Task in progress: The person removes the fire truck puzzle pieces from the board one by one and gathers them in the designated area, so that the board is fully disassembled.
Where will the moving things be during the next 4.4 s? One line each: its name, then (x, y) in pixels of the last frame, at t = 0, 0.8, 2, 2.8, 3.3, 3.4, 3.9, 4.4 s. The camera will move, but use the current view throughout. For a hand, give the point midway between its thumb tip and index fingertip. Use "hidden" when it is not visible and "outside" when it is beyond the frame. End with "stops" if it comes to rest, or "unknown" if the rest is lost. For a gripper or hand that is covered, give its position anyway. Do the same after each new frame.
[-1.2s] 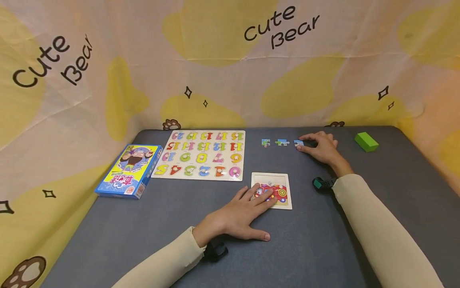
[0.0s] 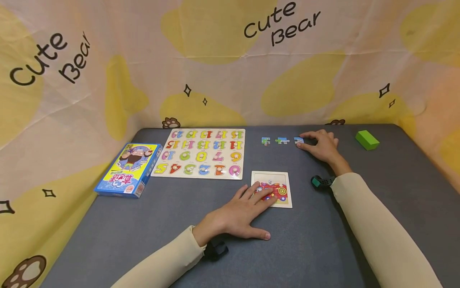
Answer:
right hand: (298, 140) (298, 139) (285, 158) (262, 183) (258, 186) stops

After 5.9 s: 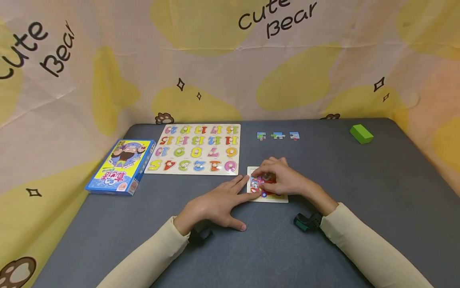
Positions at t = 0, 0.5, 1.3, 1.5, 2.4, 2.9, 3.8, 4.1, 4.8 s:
pink and blue truck front puzzle piece: (257, 183) (256, 183) (257, 183) (257, 183) (258, 181) (267, 163) (266, 155) (266, 154) (264, 151)
right hand: (253, 183) (253, 183) (253, 184) (253, 184) (253, 181) (264, 164) (263, 155) (262, 154) (263, 150)

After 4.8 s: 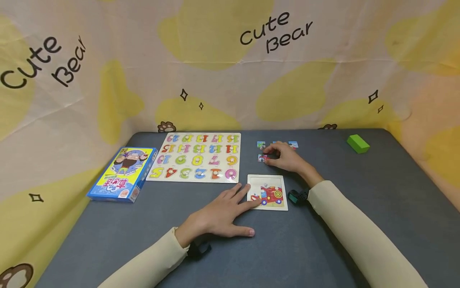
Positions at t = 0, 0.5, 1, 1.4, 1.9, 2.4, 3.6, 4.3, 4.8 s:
right hand: (262, 158) (263, 155) (263, 155) (263, 153) (265, 161) (264, 179) (264, 190) stops

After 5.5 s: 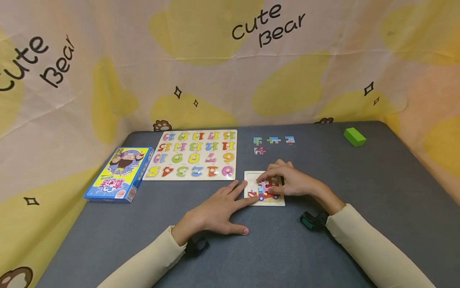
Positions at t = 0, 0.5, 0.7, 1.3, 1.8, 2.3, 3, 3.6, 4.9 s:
red and blue truck cab puzzle piece: (264, 187) (264, 187) (264, 186) (265, 181) (273, 171) (276, 163) (275, 155) (275, 153) (274, 151)
right hand: (260, 187) (260, 187) (259, 187) (262, 181) (270, 170) (273, 162) (272, 154) (273, 151) (275, 150)

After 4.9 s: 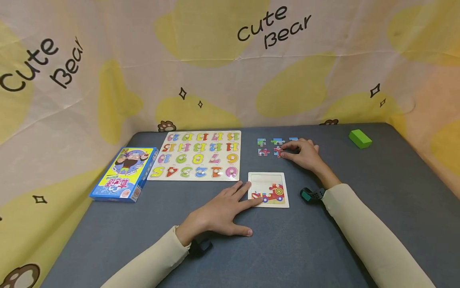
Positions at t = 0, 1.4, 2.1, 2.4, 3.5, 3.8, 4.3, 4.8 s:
right hand: (280, 151) (282, 166) (273, 183) (273, 187) stops

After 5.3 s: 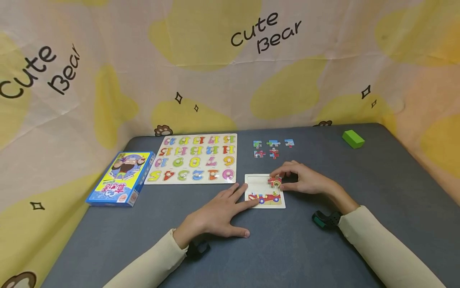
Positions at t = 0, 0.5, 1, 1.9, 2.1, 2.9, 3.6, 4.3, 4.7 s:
red puzzle piece with yellow hose reel: (275, 182) (281, 175) (286, 167) (291, 156) (291, 155) (290, 154) stops
right hand: (272, 183) (277, 176) (283, 167) (288, 157) (288, 155) (293, 153) (292, 152) (293, 149) (279, 165)

